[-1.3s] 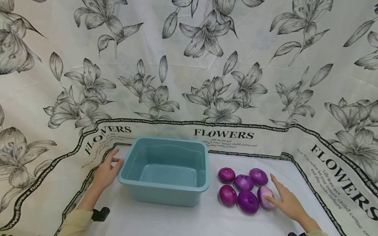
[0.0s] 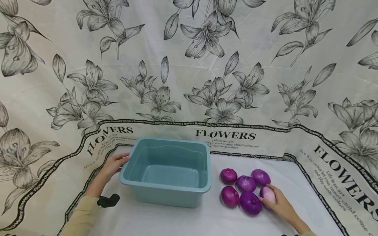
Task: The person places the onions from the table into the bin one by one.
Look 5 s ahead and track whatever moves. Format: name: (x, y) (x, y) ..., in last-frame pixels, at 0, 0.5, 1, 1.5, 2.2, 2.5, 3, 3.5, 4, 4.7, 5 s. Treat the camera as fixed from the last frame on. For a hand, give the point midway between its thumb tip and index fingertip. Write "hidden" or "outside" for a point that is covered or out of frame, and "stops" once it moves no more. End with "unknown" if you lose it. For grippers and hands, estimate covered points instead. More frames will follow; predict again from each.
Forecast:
pale lilac-white onion: (268, 197) (268, 195) (268, 195) (271, 192) (257, 182) (245, 177) (230, 171) (210, 165) (189, 160) (168, 156) (160, 160)
right hand: (269, 190) (268, 188) (268, 188) (270, 184) (255, 176) (243, 172) (229, 166) (210, 162) (191, 158) (171, 156) (164, 161)

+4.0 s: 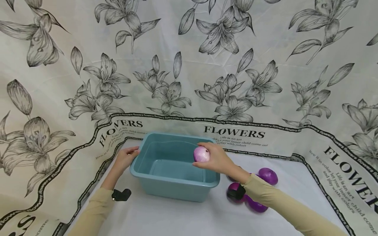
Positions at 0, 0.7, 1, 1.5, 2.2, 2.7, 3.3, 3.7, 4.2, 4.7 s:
pale lilac-white onion: (202, 155) (181, 151) (172, 154) (164, 158) (158, 165) (157, 168) (162, 167) stops
right hand: (201, 153) (181, 151) (174, 156) (166, 160) (162, 168) (162, 170) (163, 167) (165, 158) (174, 148) (193, 140)

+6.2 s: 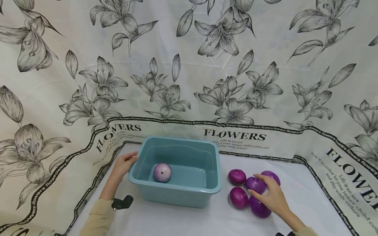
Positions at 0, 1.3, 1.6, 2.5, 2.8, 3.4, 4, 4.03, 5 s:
dark purple onion: (260, 206) (259, 203) (257, 202) (260, 199) (261, 192) (251, 177) (231, 161) (229, 161) (188, 145)
right hand: (256, 182) (257, 200) (254, 199) (258, 195) (259, 187) (247, 172) (227, 158) (226, 158) (188, 146)

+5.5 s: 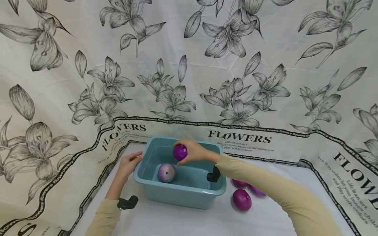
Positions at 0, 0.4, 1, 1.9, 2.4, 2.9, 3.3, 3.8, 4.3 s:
dark purple onion: (181, 153) (179, 158) (182, 169) (175, 172) (176, 171) (181, 171) stops
right hand: (181, 155) (181, 160) (185, 171) (180, 174) (182, 171) (185, 166) (190, 159) (202, 154) (226, 157)

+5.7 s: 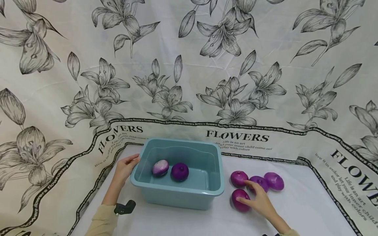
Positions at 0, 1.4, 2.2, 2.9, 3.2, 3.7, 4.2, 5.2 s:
magenta-red onion: (241, 200) (237, 199) (235, 197) (241, 173) (235, 159) (204, 150) (184, 150) (169, 158)
right hand: (246, 188) (237, 196) (234, 194) (238, 171) (233, 157) (204, 150) (184, 152) (171, 159)

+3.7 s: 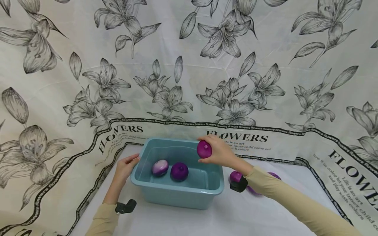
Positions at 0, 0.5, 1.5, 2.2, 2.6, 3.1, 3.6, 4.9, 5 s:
magenta-red onion: (204, 149) (184, 150) (169, 157) (171, 159) stops
right hand: (204, 150) (184, 152) (171, 159) (174, 160) (175, 161) (177, 156) (189, 145) (238, 162) (239, 164)

